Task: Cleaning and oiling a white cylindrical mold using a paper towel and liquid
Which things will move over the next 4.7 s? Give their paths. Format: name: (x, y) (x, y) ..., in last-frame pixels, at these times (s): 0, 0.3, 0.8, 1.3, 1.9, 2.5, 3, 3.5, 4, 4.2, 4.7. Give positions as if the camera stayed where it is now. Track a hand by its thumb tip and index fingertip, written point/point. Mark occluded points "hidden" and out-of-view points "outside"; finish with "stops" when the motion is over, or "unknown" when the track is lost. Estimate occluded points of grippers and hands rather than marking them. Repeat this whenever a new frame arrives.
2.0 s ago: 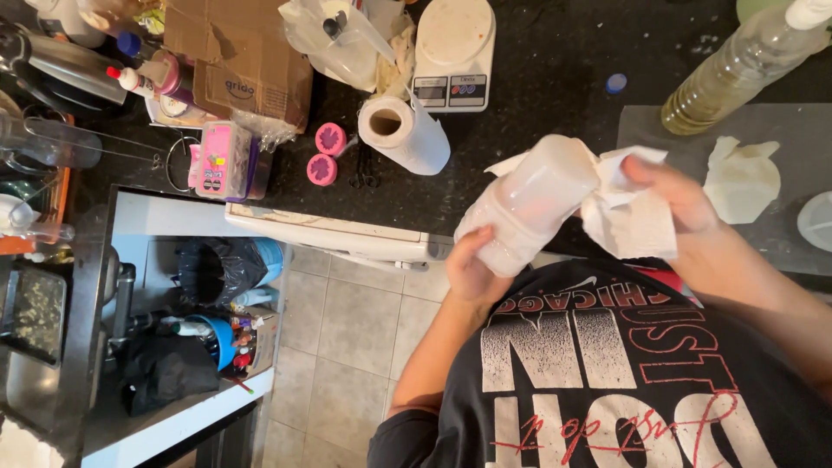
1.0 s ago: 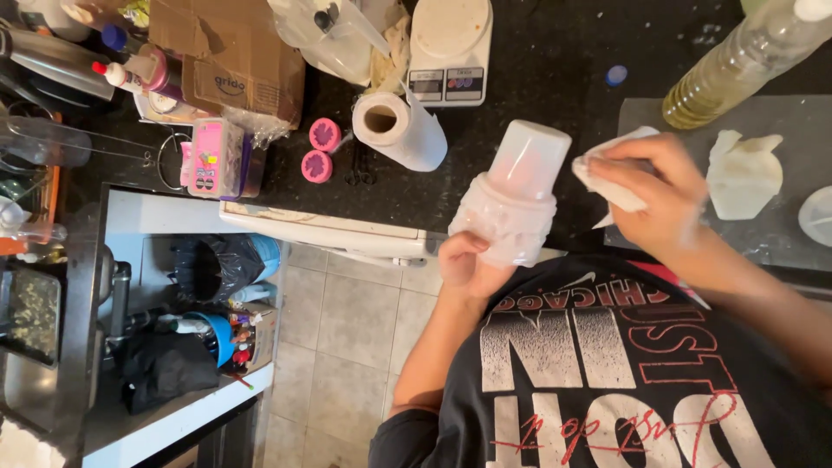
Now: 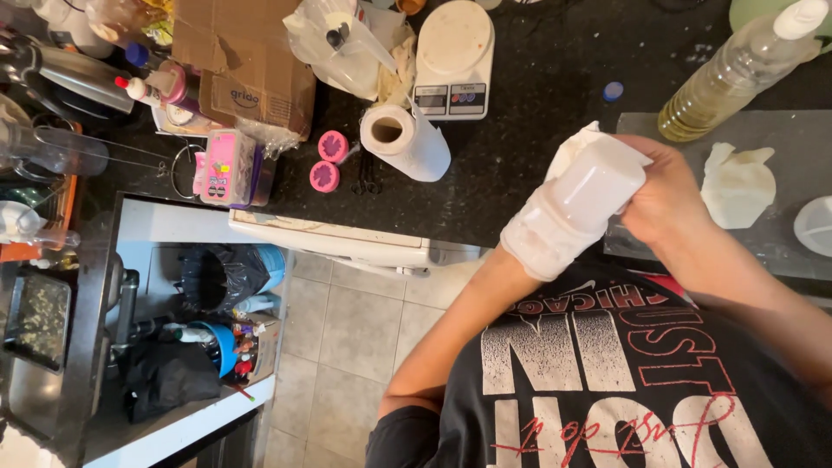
white silicone mold: (572, 205) (533, 154) (516, 154) (504, 166) (502, 172) (519, 176) (526, 185) (527, 185) (533, 183) (535, 181) (540, 179)
crumpled white paper towel: (572, 149) (618, 180) (616, 158) (642, 144) (591, 189) (601, 184) stops
plastic bottle of yellow oil: (732, 75) (732, 75) (732, 75) (732, 75) (732, 75) (726, 77) (670, 84) (645, 97) (656, 93) (657, 88) (672, 78)
left hand: (492, 229)/(518, 176) (497, 213)/(510, 154) (486, 197)/(491, 142) (464, 200)/(477, 154) (462, 190)/(480, 158) (486, 194)/(500, 171) (470, 194)/(498, 173) (470, 191)/(500, 173) (476, 189)/(508, 169) (479, 188)/(508, 169) (483, 185)/(513, 166)
right hand: (589, 165)/(591, 137) (597, 172)/(594, 154) (561, 168)/(561, 146) (625, 124)/(608, 122) (599, 181)/(604, 160) (683, 86)/(771, 54) (671, 102)/(675, 19) (664, 94)/(643, 44) (685, 90)/(658, 33) (690, 83)/(660, 32) (705, 85)/(685, 15)

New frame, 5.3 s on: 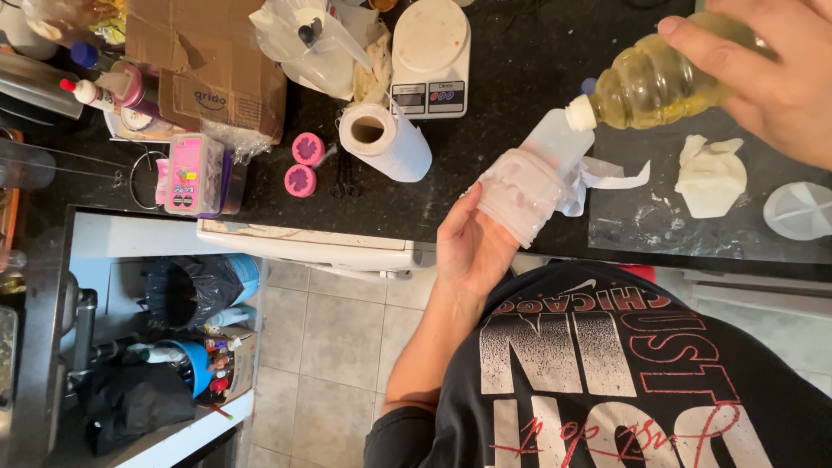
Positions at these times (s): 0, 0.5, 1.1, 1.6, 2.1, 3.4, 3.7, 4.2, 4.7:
white silicone mold: (536, 177) (534, 160) (524, 158) (523, 170) (530, 175) (527, 179) (537, 166) (526, 176) (519, 166)
crumpled white paper towel: (594, 178) (594, 178) (594, 178) (596, 164) (630, 110) (630, 148) (599, 152) (617, 159) (626, 150)
plastic bottle of yellow oil: (666, 78) (686, 62) (699, 79) stops
left hand: (478, 185)/(506, 165) (478, 172)/(507, 150) (472, 177)/(498, 150) (473, 187)/(499, 162) (494, 201)/(513, 168) (483, 220)/(511, 172) (572, 226)/(553, 157) (516, 228)/(513, 170) (510, 210)/(499, 162)
right hand: (703, 70)/(675, 19) (654, 101)/(694, 24) (655, 135)/(729, 111) (610, 172)/(603, 164) (613, 137)/(586, 134) (621, 166)/(598, 173) (582, 169)/(562, 175) (611, 184)/(594, 183) (617, 179)/(585, 179)

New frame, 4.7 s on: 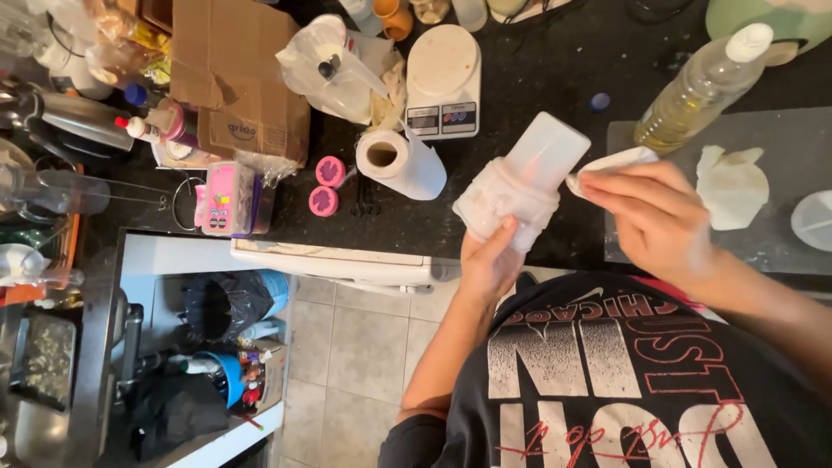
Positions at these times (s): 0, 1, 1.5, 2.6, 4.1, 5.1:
white silicone mold: (521, 182) (529, 182) (539, 182) (556, 183) (541, 182) (534, 211)
crumpled white paper towel: (605, 168) (567, 192) (601, 192) (592, 198) (620, 145) (595, 173)
left hand: (514, 225)/(503, 179) (508, 205)/(517, 182) (508, 207)/(515, 191) (536, 208)/(533, 190) (550, 221)/(542, 197) (495, 236)/(520, 191)
right hand: (609, 193)/(579, 194) (568, 201)/(543, 202) (593, 205)/(575, 198) (595, 204)/(570, 202) (597, 153)/(614, 189) (565, 197)/(567, 192)

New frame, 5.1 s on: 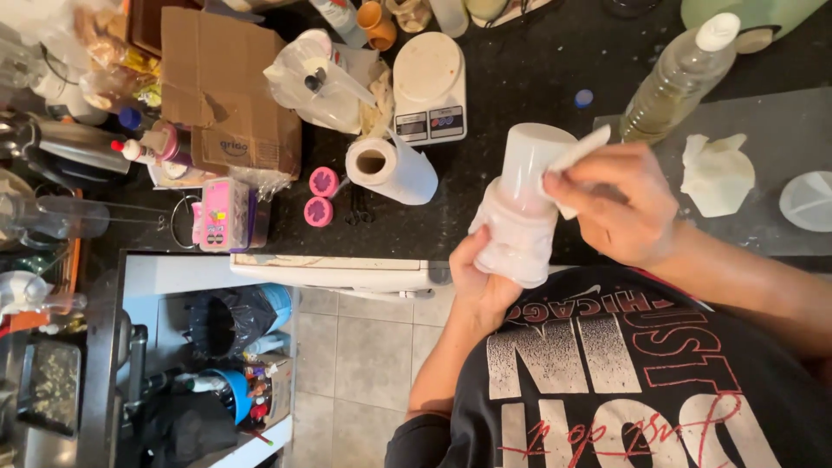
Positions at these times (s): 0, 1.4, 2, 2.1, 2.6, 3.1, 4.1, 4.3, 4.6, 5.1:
white silicone mold: (524, 204) (567, 226) (537, 200) (534, 200) (547, 215) (534, 207) (516, 173) stops
crumpled white paper towel: (575, 161) (559, 163) (598, 148) (595, 145) (611, 199) (617, 164) (553, 189) (543, 218) (544, 201) (547, 239)
left hand: (487, 230)/(509, 186) (557, 290)/(553, 245) (555, 228)/(563, 184) (562, 233)/(567, 186) (561, 271)/(567, 229) (523, 264)/(521, 211) (493, 219)/(526, 179) (500, 219)/(531, 184) (492, 219)/(529, 181) (523, 228)/(559, 214)
right hand: (550, 188)/(553, 183) (587, 170)/(561, 166) (638, 139)/(594, 112) (606, 137)/(571, 123) (588, 220)/(587, 213) (634, 147)/(600, 151) (560, 189)/(535, 188) (561, 209)/(528, 206) (549, 209)/(524, 210) (547, 227)/(533, 224)

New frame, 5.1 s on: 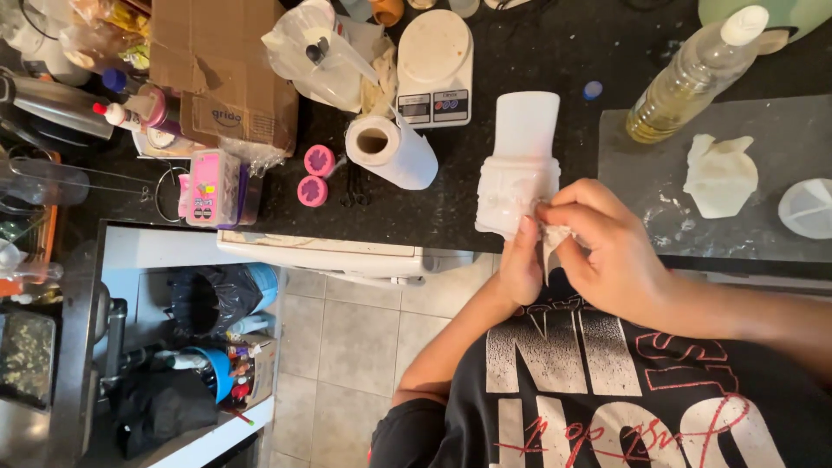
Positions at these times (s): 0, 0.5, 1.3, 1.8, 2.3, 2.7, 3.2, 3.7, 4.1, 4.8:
white silicone mold: (521, 165) (517, 166) (519, 164) (531, 166) (542, 172) (531, 167) (522, 160) (520, 155) (559, 163) (525, 146)
crumpled white paper towel: (554, 234) (543, 197) (551, 196) (569, 202) (588, 190) (579, 211) (566, 227) (571, 210) (587, 220) (569, 177)
left hand: (527, 221)/(564, 208) (501, 216)/(548, 191) (486, 206)/(528, 171) (475, 200)/(516, 162) (483, 195)/(538, 161) (470, 194)/(532, 160) (507, 221)/(536, 185) (473, 202)/(510, 158) (504, 205)/(545, 166) (520, 208)/(524, 165)
right hand: (555, 221)/(541, 218) (551, 218)/(527, 207) (546, 205)/(526, 202) (574, 213)/(547, 213) (589, 201)/(568, 200) (581, 215)/(559, 208) (568, 211)/(544, 201) (567, 224)/(551, 226) (586, 224)/(578, 218) (574, 186)/(543, 188)

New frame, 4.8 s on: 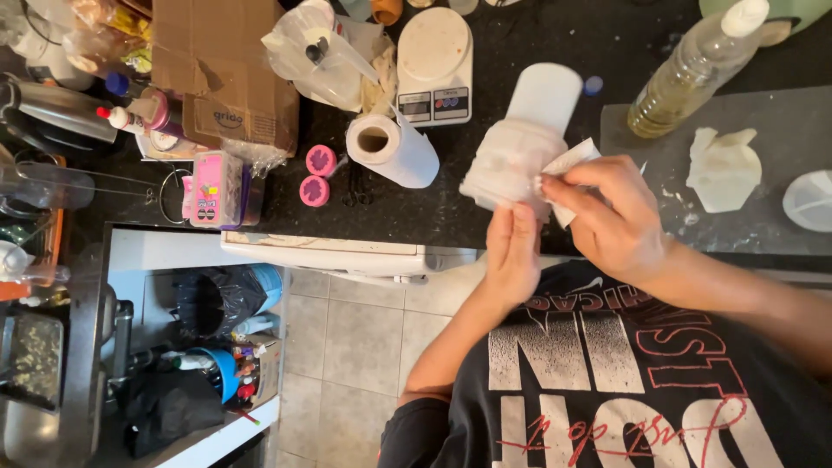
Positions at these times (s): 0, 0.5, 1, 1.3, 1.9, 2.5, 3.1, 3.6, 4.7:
white silicone mold: (524, 143) (524, 144) (521, 143) (514, 141) (540, 136) (516, 140) (548, 143) (541, 143) (513, 130)
crumpled white paper towel: (567, 173) (566, 187) (570, 175) (558, 164) (604, 176) (552, 182) (578, 206) (576, 187) (550, 181)
left hand: (519, 205)/(523, 162) (506, 199)/(513, 164) (494, 193)/(506, 160) (496, 189)/(506, 158) (481, 171)/(505, 139) (488, 189)/(498, 155) (473, 177)/(506, 148) (506, 193)/(510, 147) (473, 196)/(518, 149)
right hand: (572, 182)/(542, 184) (578, 193)/(552, 189) (574, 185)/(551, 186) (554, 180)/(534, 177) (612, 169)/(597, 164) (558, 182)/(533, 181) (586, 204)/(569, 205) (582, 180)/(576, 179) (545, 190)/(527, 194)

